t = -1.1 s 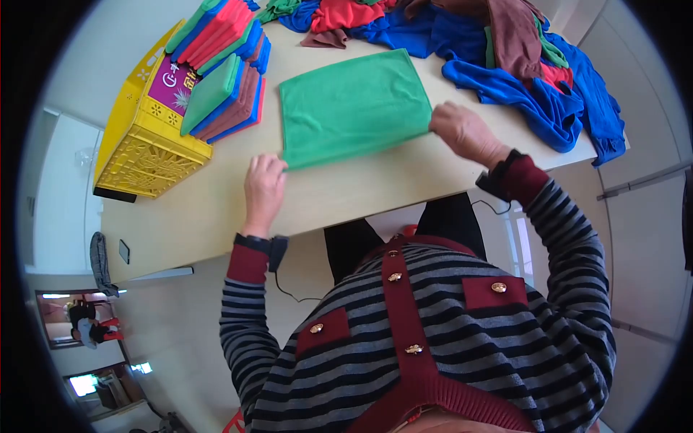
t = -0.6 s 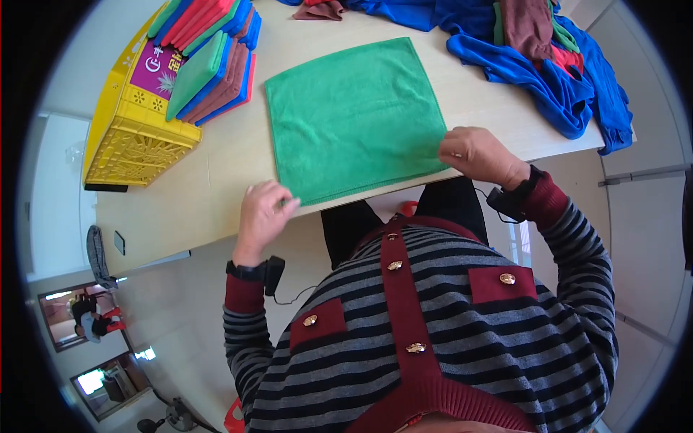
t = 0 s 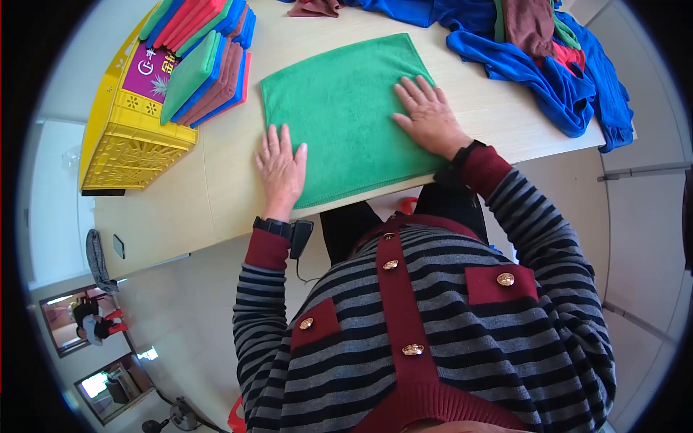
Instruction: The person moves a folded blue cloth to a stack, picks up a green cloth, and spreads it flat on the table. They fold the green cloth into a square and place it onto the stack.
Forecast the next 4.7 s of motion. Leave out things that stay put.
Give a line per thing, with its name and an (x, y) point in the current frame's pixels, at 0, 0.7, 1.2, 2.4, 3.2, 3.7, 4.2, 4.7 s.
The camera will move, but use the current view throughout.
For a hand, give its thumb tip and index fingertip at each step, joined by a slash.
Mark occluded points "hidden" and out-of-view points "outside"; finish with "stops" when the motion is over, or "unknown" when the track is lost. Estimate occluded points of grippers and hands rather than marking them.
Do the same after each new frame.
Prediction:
green cloth: (351, 118) (352, 116) (353, 118) (356, 114) (362, 119) (367, 141) (350, 109) (353, 108)
left hand: (304, 147)/(282, 128) (319, 110)/(305, 89) (312, 89)/(299, 68) (324, 142)/(313, 116) (317, 212)/(305, 181) (291, 229)/(294, 220) (275, 112)/(271, 111) (274, 113)/(265, 110)
right hand: (394, 116)/(398, 85) (360, 95)/(360, 67) (356, 73)/(356, 48) (356, 147)/(346, 114) (441, 169)/(436, 129) (467, 175)/(454, 159) (415, 71)/(420, 69) (417, 74)/(426, 69)

